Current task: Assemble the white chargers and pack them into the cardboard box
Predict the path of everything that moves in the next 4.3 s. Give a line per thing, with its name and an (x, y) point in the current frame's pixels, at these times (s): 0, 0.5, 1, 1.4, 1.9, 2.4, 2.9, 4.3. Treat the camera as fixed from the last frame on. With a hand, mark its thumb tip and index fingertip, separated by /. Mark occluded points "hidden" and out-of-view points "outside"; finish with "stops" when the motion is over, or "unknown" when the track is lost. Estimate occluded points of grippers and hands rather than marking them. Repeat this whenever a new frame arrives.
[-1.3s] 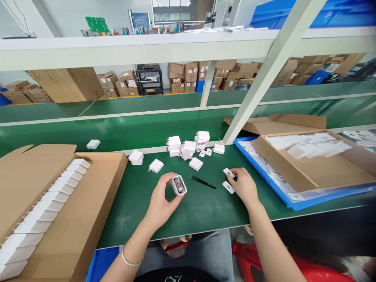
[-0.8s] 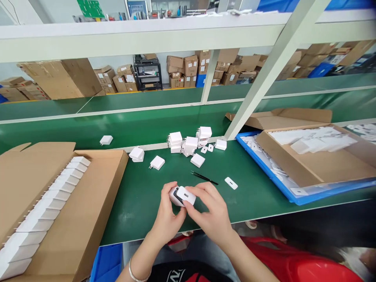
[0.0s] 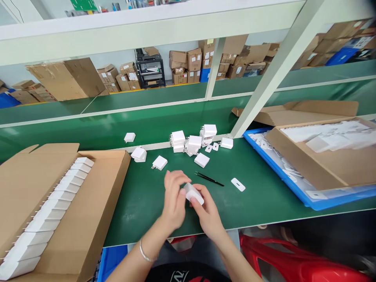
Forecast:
white charger: (193, 194) (195, 197) (197, 197) (197, 204) (191, 205) (191, 207) (192, 210) (197, 209)
white charger: (130, 137) (147, 133) (165, 158) (161, 160) stops
left hand: (179, 185)/(186, 179) (151, 136)/(147, 131) (165, 158)/(165, 152) (186, 198)/(194, 190) (184, 208)/(187, 199) (184, 210)/(186, 202) (186, 215)/(187, 205) (191, 215)/(190, 199)
right hand: (191, 198)/(189, 191) (191, 205)/(194, 194) (193, 203)/(195, 195) (191, 210)/(194, 199) (190, 212)/(190, 204) (192, 213)/(190, 206) (191, 216)/(191, 207) (197, 216)/(196, 200)

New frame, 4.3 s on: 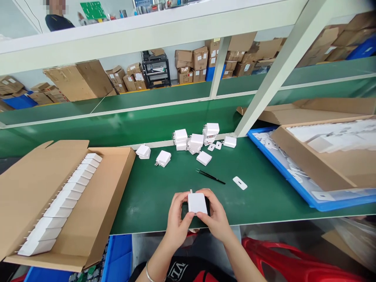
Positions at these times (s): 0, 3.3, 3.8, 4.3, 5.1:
white charger: (197, 204) (101, 155) (97, 155) (93, 154) hidden
left hand: (191, 209)/(190, 194) (106, 155)/(88, 151) (102, 155)/(87, 153) (97, 153)/(84, 149) (176, 142)/(178, 129)

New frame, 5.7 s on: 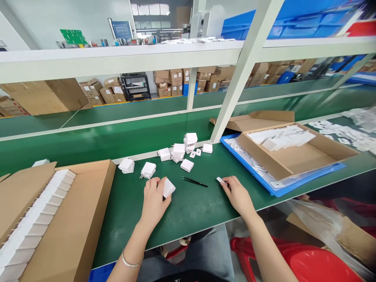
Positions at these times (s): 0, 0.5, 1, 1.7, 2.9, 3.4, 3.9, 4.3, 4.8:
white charger: (167, 186) (167, 211) (169, 217) (171, 212) (168, 218) (27, 281) hidden hidden hidden
white charger: (41, 163) (41, 163) (41, 163) (41, 163) (41, 163) (41, 163) (41, 163) (41, 163) (189, 124)
white charger end cap: (221, 181) (221, 178) (174, 215) (174, 215) (173, 225) hidden hidden hidden hidden
left hand: (166, 194)/(168, 181) (168, 216)/(174, 202) (169, 227)/(177, 209) (167, 213)/(173, 202) (163, 222)/(165, 205) (37, 274)/(39, 271) (98, 186)/(97, 184) (158, 142)/(152, 134) (176, 141)/(174, 138)
right hand: (223, 182)/(222, 183) (221, 180)/(223, 180) (182, 217)/(171, 208) (172, 210)/(168, 206) (178, 215)/(165, 205) (176, 209)/(172, 204) (203, 158)/(200, 152) (199, 161)/(201, 158) (202, 159)/(202, 159)

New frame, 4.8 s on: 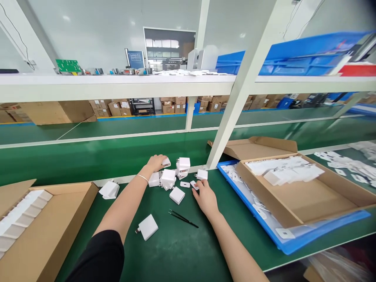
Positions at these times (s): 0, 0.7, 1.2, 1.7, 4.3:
white charger: (166, 162) (129, 210) (120, 220) (117, 233) hidden
white charger end cap: (194, 185) (189, 187) (133, 217) (133, 232) hidden
left hand: (168, 164)/(167, 159) (129, 198)/(147, 202) (127, 214)/(142, 213) (124, 231)/(138, 222) unknown
right hand: (195, 188)/(195, 187) (189, 192)/(186, 182) (139, 225)/(122, 211) (138, 223)/(131, 222) (186, 186)/(186, 183)

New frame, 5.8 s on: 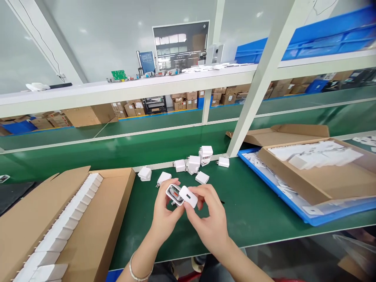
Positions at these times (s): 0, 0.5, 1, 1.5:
white charger: (175, 193) (181, 201) (184, 209) (188, 215)
white charger end cap: (189, 197) (183, 201) (184, 215) hidden
left hand: (182, 201)/(178, 182) (174, 204)/(180, 190) (175, 212)/(184, 202) (185, 223)/(192, 217)
right hand: (187, 202)/(187, 192) (185, 206)/(180, 196) (185, 213)/(182, 207) (189, 222)/(186, 208)

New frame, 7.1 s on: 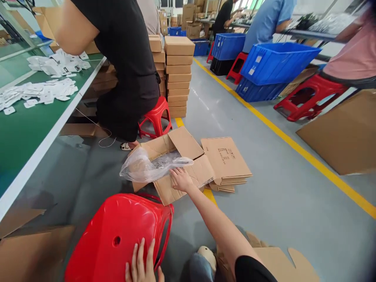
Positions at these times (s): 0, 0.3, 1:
right hand: (173, 185)/(171, 172) (171, 184)/(174, 179) (177, 201)/(180, 198)

